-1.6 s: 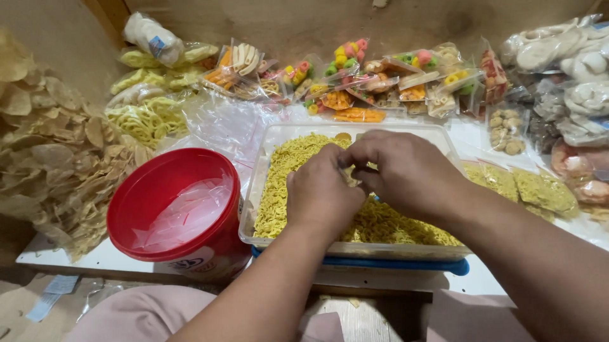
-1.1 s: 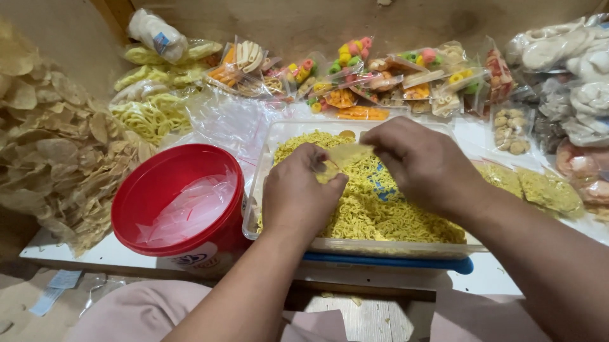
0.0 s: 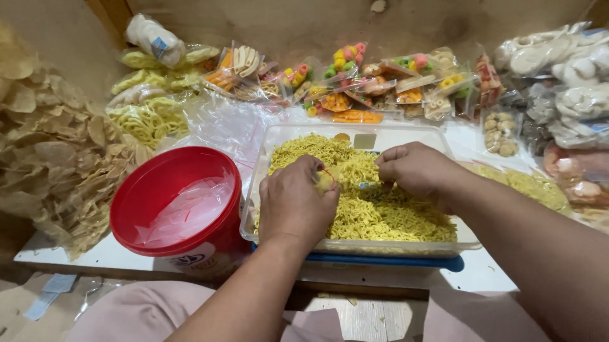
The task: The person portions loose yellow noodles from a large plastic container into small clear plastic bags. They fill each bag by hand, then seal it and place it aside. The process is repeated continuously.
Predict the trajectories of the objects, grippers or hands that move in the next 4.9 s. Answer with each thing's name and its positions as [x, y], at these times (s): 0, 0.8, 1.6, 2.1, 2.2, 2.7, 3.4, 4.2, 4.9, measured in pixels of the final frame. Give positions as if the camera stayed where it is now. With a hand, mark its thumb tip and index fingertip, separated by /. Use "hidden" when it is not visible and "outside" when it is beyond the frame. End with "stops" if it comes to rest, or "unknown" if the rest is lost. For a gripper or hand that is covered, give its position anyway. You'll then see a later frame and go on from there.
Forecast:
small clear zip bag: [324, 182] [325, 187] [320, 180] [298, 166] [297, 169] [303, 174] [318, 182] [318, 183] [323, 189]
small clear plastic scoop: [362, 168] [335, 173] [355, 165] [368, 161] [368, 171] [366, 172] [363, 173] [363, 172] [333, 179]
left hand: [335, 189]/[321, 173] [334, 200]/[320, 170] [328, 188]/[316, 167] [312, 159]/[302, 136] [309, 151]/[296, 131] [315, 180]/[304, 148] [331, 196]/[322, 174] [328, 197]/[321, 174] [325, 202]/[322, 176]
right hand: [378, 170]/[375, 180] [353, 175]/[347, 186] [350, 161]/[328, 165] [400, 171]/[385, 161] [397, 176]/[385, 169] [369, 207]/[363, 211] [386, 177]/[376, 176] [388, 178]/[375, 176] [346, 183]/[339, 189]

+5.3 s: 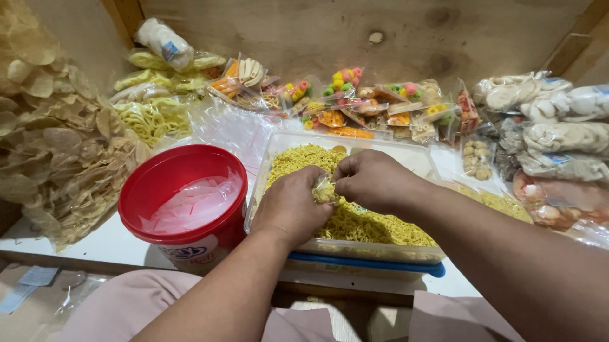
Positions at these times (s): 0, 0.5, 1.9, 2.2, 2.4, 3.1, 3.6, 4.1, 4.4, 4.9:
small clear zip bag: [324, 193] [319, 189] [325, 180] [336, 191] [358, 185] [356, 196] [354, 197] [356, 206] stops
left hand: [327, 206]/[325, 183] [326, 201]/[322, 181] [339, 180]/[330, 175] [355, 151]/[321, 149] [363, 147]/[340, 152] [354, 170]/[352, 166] [351, 171]/[351, 169] [368, 180]/[364, 179] [372, 180]/[369, 178] [361, 173]/[359, 173]
right hand: [334, 188]/[332, 195] [337, 180]/[330, 190] [383, 197]/[374, 191] [346, 201]/[350, 166] [361, 184]/[351, 165] [369, 171]/[363, 169] [371, 173]/[365, 174] [366, 178]/[360, 178] [367, 175]/[360, 175] [373, 172]/[363, 174]

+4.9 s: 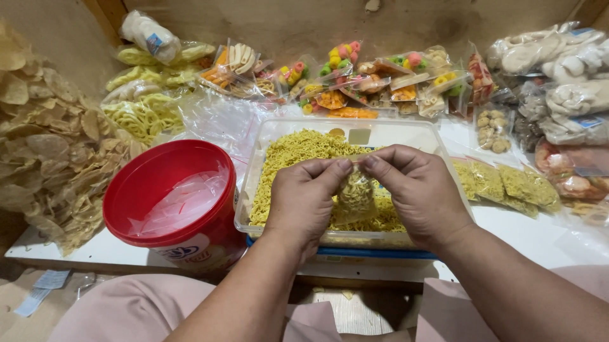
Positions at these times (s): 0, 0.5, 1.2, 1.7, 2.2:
small clear zip bag: [355, 190] [353, 179] [355, 158] [358, 176] [360, 178]
left hand: [354, 158]/[353, 158] [340, 149]/[333, 147] [358, 159]/[349, 161] [356, 163]/[352, 167] [363, 166]/[351, 174]
right hand: [367, 156]/[357, 159] [335, 178]/[354, 192] [360, 165]/[362, 175] [364, 160]/[362, 169] [369, 152]/[363, 167]

